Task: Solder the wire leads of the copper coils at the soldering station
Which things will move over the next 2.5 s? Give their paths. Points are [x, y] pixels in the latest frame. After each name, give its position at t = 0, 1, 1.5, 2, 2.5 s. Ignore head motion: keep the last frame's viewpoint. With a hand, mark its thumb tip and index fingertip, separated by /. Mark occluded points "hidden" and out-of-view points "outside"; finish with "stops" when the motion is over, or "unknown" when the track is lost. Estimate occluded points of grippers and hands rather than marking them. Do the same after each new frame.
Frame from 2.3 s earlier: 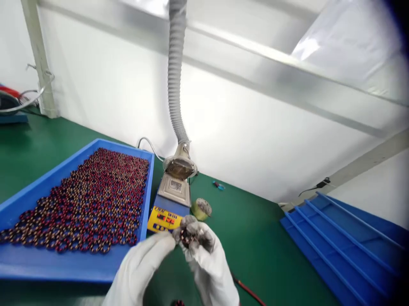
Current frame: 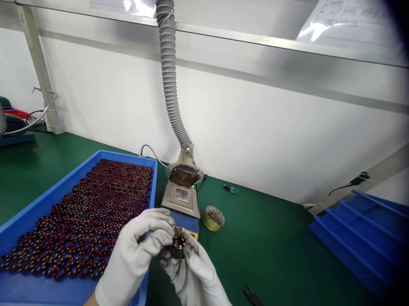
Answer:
left hand: [163, 231]/[170, 237] [159, 229]/[163, 220] [173, 247]/[178, 246] [166, 249]/[177, 250] [178, 228]/[182, 225]
right hand: [181, 248]/[178, 233] [188, 242]/[183, 237] [185, 247]/[177, 235] [186, 247]/[178, 230] [172, 253]/[176, 253]

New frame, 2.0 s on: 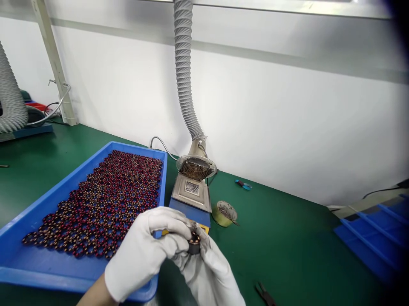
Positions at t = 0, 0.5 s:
left hand: [180, 242]/[192, 245] [193, 222]/[197, 219]
right hand: [201, 242]/[191, 224] [185, 246]/[190, 247]

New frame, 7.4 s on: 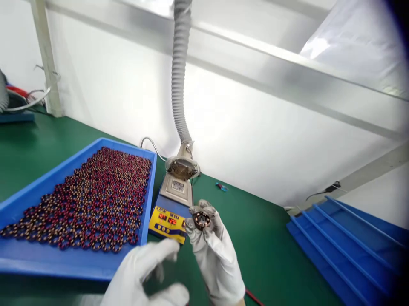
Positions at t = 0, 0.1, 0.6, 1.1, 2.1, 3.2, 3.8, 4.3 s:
copper-wound toroidal coil: [202, 221] [203, 218] [195, 223] [187, 217] [182, 216] [184, 219] [184, 218] [180, 219]
right hand: [206, 230]/[205, 212] [209, 223]/[205, 204] [202, 218]/[200, 221] [181, 216]/[183, 204] [191, 217]/[187, 209] [193, 219]/[188, 212] [189, 219]/[184, 207] [178, 225]/[184, 218]

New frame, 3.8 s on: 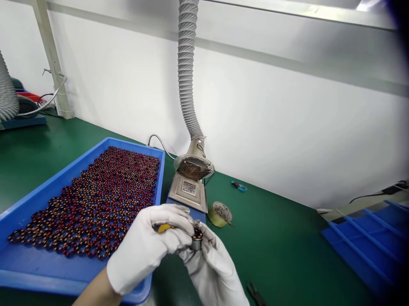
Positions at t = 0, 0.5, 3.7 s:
copper-wound toroidal coil: [196, 238] [190, 239] [216, 208]
left hand: [183, 236]/[193, 240] [187, 217]/[190, 219] unknown
right hand: [203, 240]/[196, 221] [189, 243]/[196, 240] [220, 220]/[222, 206]

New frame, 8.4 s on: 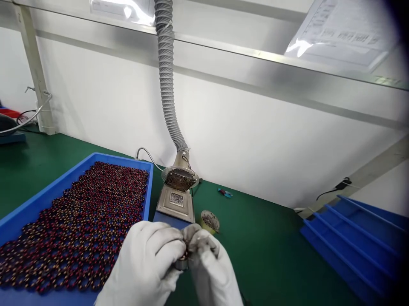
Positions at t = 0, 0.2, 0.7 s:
copper-wound toroidal coil: [181, 259] [175, 252] [179, 251]
left hand: [171, 251]/[185, 246] [164, 248]/[178, 242] [171, 251]/[180, 249]
right hand: [198, 241]/[195, 250] [189, 248]/[189, 234] [184, 245]/[174, 240]

